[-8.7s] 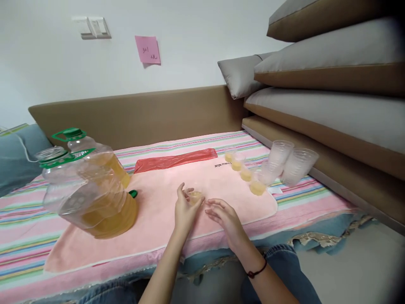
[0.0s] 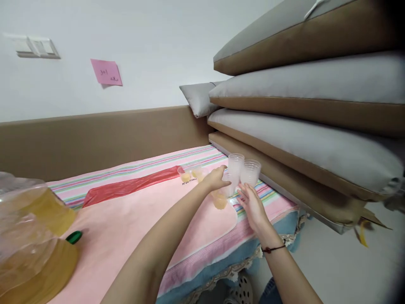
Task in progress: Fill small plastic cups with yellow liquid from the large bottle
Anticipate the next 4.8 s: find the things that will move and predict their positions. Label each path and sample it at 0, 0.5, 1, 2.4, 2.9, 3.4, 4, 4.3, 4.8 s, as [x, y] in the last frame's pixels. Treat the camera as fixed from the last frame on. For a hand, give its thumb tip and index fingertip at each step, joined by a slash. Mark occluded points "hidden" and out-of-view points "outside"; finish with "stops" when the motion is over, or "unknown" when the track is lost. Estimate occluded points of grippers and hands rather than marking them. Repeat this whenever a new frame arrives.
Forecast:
small clear plastic cup: hidden [236, 162] [230, 164] [169, 223] stops
large uncapped bottle with green handle: [28, 263] [28, 263] [28, 263] [28, 263] [28, 263] [28, 263] [21, 276] [24, 274] [124, 286]
left hand: [231, 184]/[228, 170] [235, 188]/[235, 166] [237, 169]/[226, 149] unknown

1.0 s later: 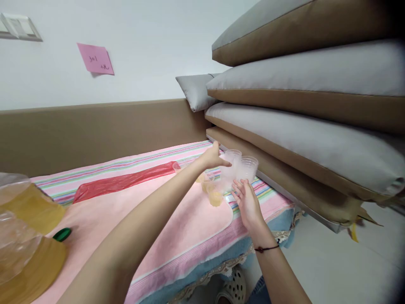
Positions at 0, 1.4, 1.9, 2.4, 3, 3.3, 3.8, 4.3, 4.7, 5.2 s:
small clear plastic cup: [226, 160] [162, 220] stops
large uncapped bottle with green handle: [25, 263] [25, 263] [25, 263] [25, 263] [34, 266] [39, 264] [137, 272] [202, 303] [198, 303] outside

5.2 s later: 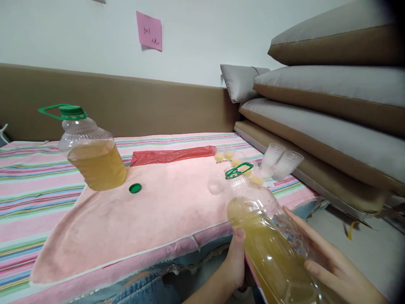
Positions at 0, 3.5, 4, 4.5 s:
large uncapped bottle with green handle: [269, 245] [270, 234] [267, 232] [239, 227]
left hand: [240, 226]/[267, 227] [237, 218]/[265, 215] [235, 213]/[259, 211] [225, 240]/[223, 199]

